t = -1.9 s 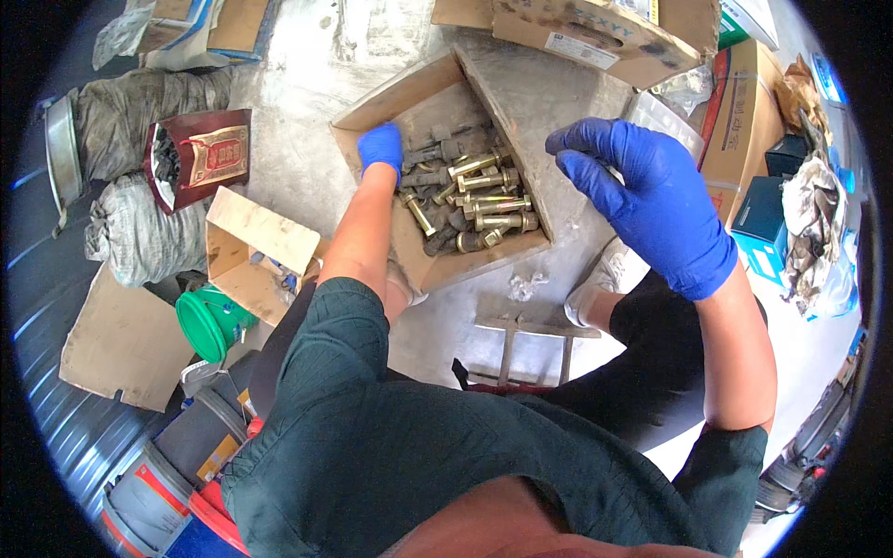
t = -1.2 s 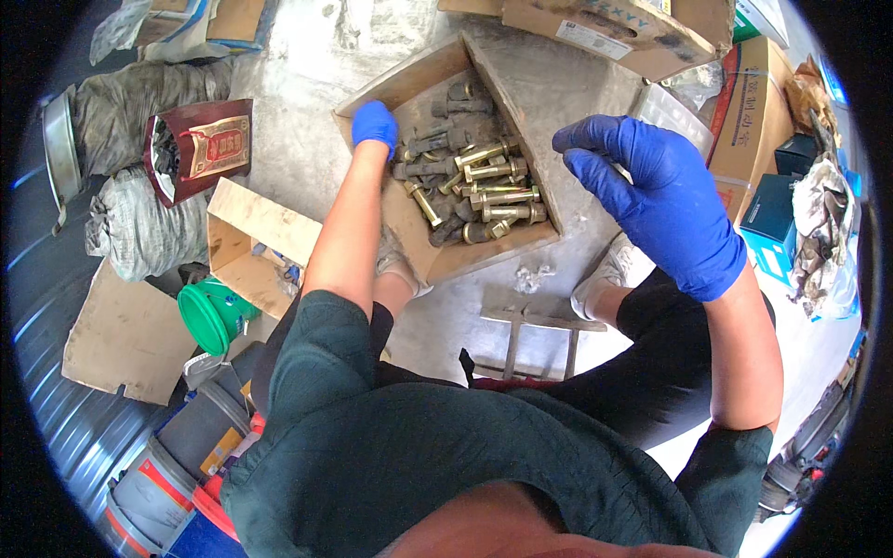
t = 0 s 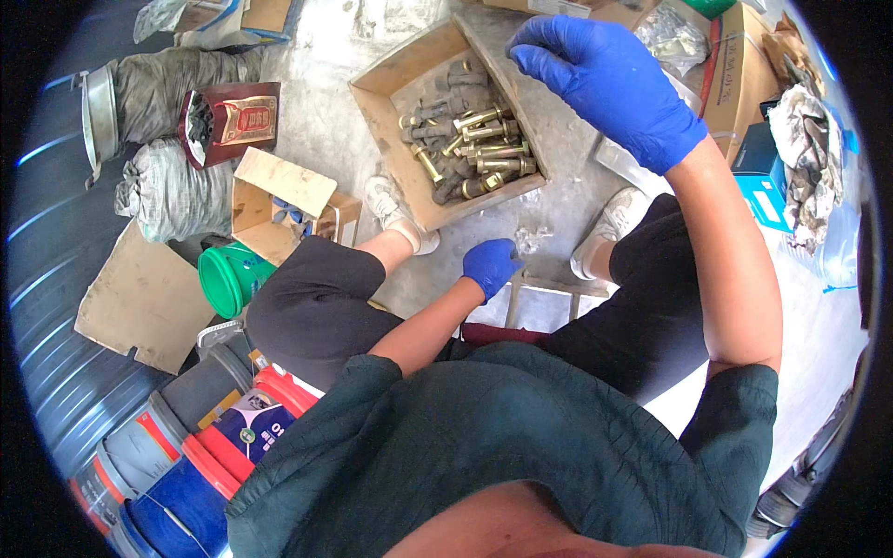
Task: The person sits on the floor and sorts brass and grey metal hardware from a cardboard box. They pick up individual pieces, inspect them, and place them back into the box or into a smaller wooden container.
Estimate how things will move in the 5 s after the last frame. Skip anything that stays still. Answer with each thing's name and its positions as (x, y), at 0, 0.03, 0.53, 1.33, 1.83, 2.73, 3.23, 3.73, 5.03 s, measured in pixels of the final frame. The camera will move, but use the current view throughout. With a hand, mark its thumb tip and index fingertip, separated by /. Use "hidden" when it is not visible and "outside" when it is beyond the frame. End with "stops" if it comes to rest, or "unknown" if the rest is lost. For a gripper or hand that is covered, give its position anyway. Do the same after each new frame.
bunch of grey studs: (431, 107) (431, 107) (432, 100) (433, 90) (412, 94) (427, 85) stops
left hand: (520, 266)/(515, 256) (522, 267)/(516, 257) (448, 124)/(440, 119) (419, 96)/(422, 89) (453, 87)/(456, 82) (434, 98)/(432, 79) (447, 90)/(428, 70) (423, 92)/(427, 82) (428, 87)/(431, 84)
right hand: (521, 58)/(524, 43) (523, 58)/(525, 43) (527, 55)/(530, 48) (535, 78)/(530, 65) (535, 80)/(530, 67) (522, 76)/(527, 69) stops

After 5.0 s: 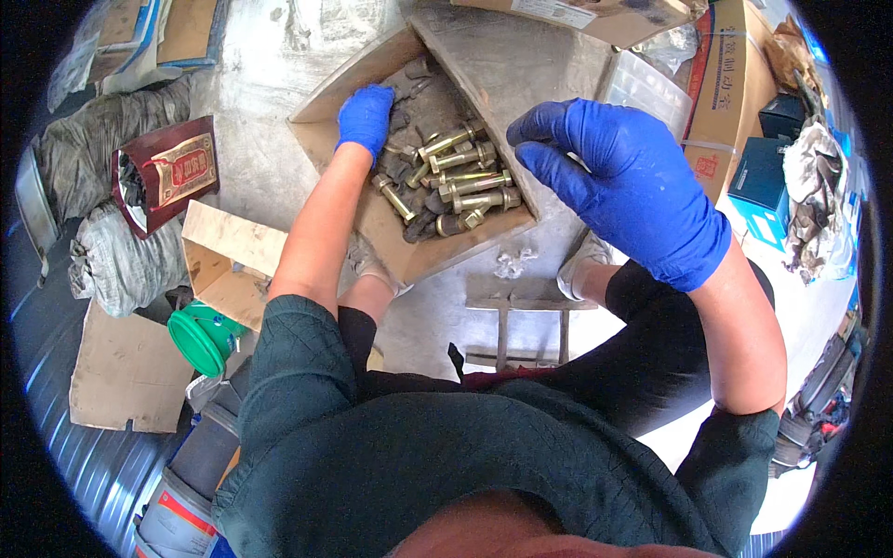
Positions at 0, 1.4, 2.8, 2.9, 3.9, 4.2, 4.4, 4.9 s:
short dull metal bolt: hidden (421, 151) (355, 196) (359, 199) (369, 178) (357, 167) (361, 175) (390, 179)
left hand: (383, 103)/(386, 99) (399, 200)/(362, 90) (369, 209)/(350, 155) (386, 202)/(359, 149) (367, 207)/(382, 115) (372, 201)/(322, 108) (393, 216)/(331, 138) (424, 221)/(376, 167)
right hand: (532, 154)/(534, 133) (445, 188)/(436, 104) (404, 204)/(376, 173) (412, 189)/(386, 159) (439, 173)/(384, 140) (432, 182)/(389, 127) (422, 176)/(383, 133) (414, 188)/(371, 165)

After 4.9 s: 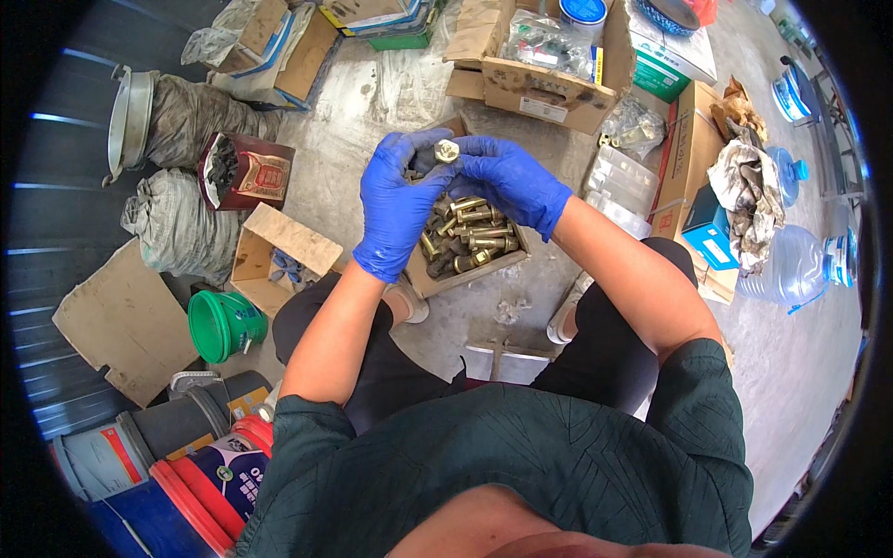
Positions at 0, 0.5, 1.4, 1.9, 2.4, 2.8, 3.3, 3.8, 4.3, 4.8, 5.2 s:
short dull metal bolt: (445, 151) (441, 148) (536, 90) hidden hidden hidden hidden hidden hidden hidden hidden
long brass bolt with nut: (469, 204) (469, 204) (469, 204) (469, 204) (469, 204) (469, 204) (469, 204) (477, 201) (484, 199) (429, 165) (421, 169)
long brass bolt with nut: hidden hidden hidden hidden hidden hidden (483, 213) (483, 213) (487, 209) (438, 175) (414, 190)
left hand: (456, 167)/(443, 137) (411, 140)/(439, 125) (426, 159)/(449, 156) (419, 180)/(442, 179) (414, 174)/(437, 175) (378, 155)/(399, 144) (407, 196)/(400, 197) (489, 226)/(476, 198) (483, 223)/(476, 200) (429, 186)/(425, 166) (455, 200)/(450, 185)
right hand: (454, 158)/(435, 153) (461, 146)/(448, 131) (552, 83)/(542, 70) (560, 26)/(554, 28) outside (569, 45)/(551, 40) (541, 108)/(524, 102) (552, 118)/(535, 116) (551, 117)/(529, 115) (556, 118)/(534, 115) (547, 111)/(531, 115)

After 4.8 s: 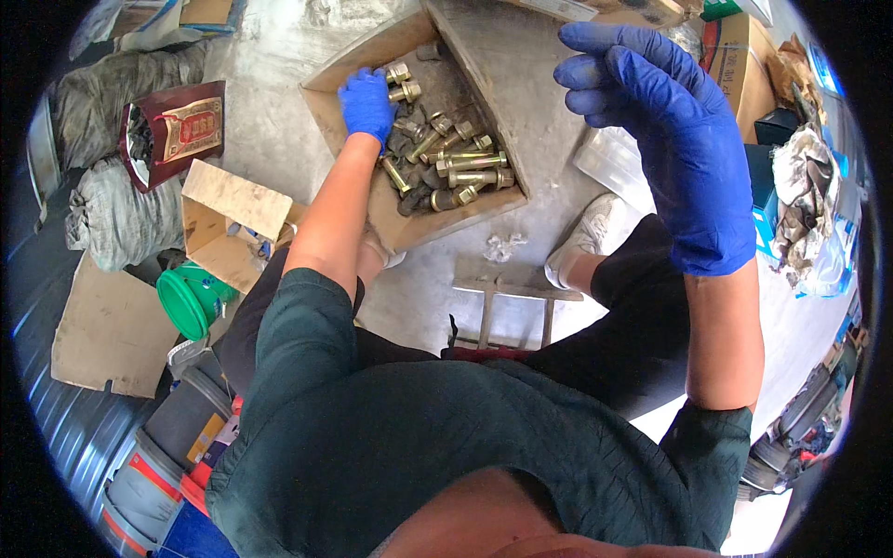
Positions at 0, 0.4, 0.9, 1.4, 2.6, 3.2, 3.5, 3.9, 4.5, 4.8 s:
long brass bolt with nut: (398, 93) (366, 120) (399, 109) stops
left hand: (389, 99)/(381, 75) (426, 115)/(417, 95) (464, 127)/(460, 120) (454, 99)/(450, 99) (369, 120)/(370, 118) (367, 121)/(365, 123) (368, 119)/(364, 118) (358, 142)/(361, 114) (380, 105)/(374, 94) (385, 98)/(374, 90)
right hand: (627, 56)/(573, 33) (615, 40)/(569, 33) (593, 42)/(557, 41) (597, 44)/(554, 37) (602, 47)/(561, 41) (576, 54)/(538, 47) (577, 48)/(542, 44) (512, 82)/(496, 75) (468, 212)/(473, 190) (465, 223)/(464, 197)

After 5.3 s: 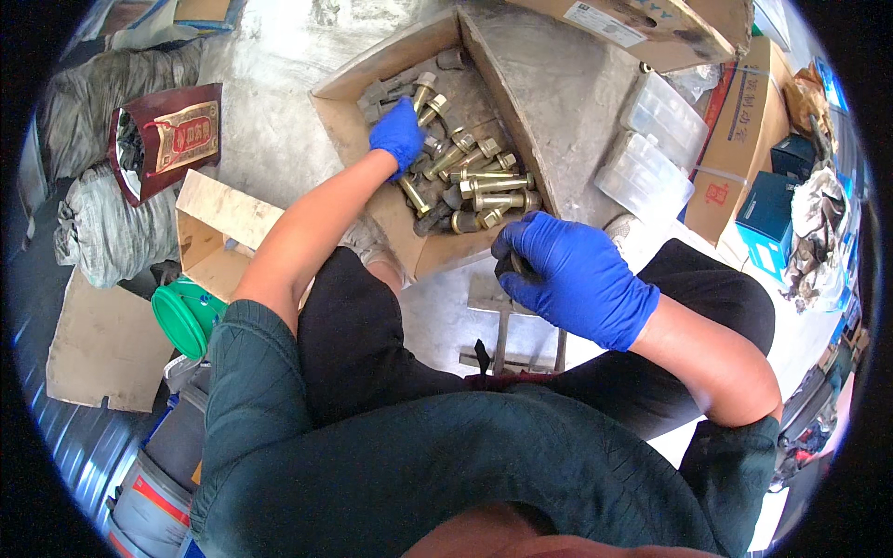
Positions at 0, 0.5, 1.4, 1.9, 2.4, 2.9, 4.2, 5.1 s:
long brass bolt with nut: (428, 113) (421, 105) (404, 107) stops
large dark flanged nut: (513, 265) (537, 272) (540, 259) (535, 257) (538, 254) (527, 257) (537, 253) (546, 234)
left hand: (423, 127)/(407, 108) (398, 98)/(399, 89) (438, 74)/(449, 57) (448, 122)/(449, 121) (456, 99)/(453, 79) (434, 151)/(436, 144) (414, 164)/(405, 139) (428, 128)/(444, 113)
right hand: (510, 275)/(510, 251) (524, 282)/(521, 258) (523, 278)/(522, 252) (522, 279)/(519, 251) (524, 273)/(519, 247) (520, 276)/(517, 249) (527, 272)/(522, 246) (525, 257)/(530, 231)

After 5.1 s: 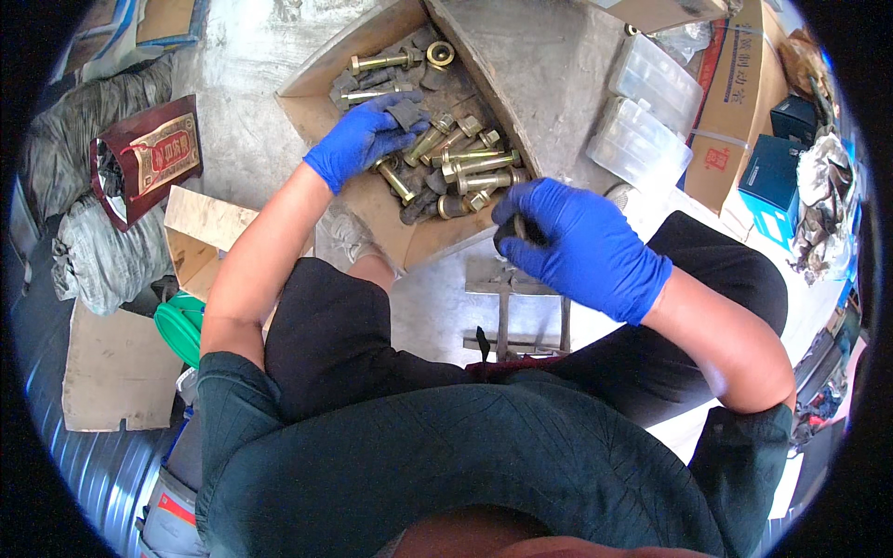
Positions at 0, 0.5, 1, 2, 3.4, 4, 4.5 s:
large dark flanged nut: (518, 232) (491, 169) (428, 91) (419, 58) stops
dark grey hex nut: (406, 114) (453, 137) (416, 110) hidden hidden hidden hidden
small steel nut: (405, 126) (405, 126) (405, 126) (405, 126) (405, 126) (408, 113) (427, 113)
left hand: (402, 114)/(418, 95) (452, 121)/(487, 114) (436, 78)/(444, 94) (406, 134)/(408, 125) (397, 166)/(398, 164) (413, 130)/(404, 115) (445, 139)/(436, 121)
right hand: (511, 244)/(516, 216) (518, 155)/(503, 135) (514, 151)/(499, 125) (562, 117)/(522, 91) unknown

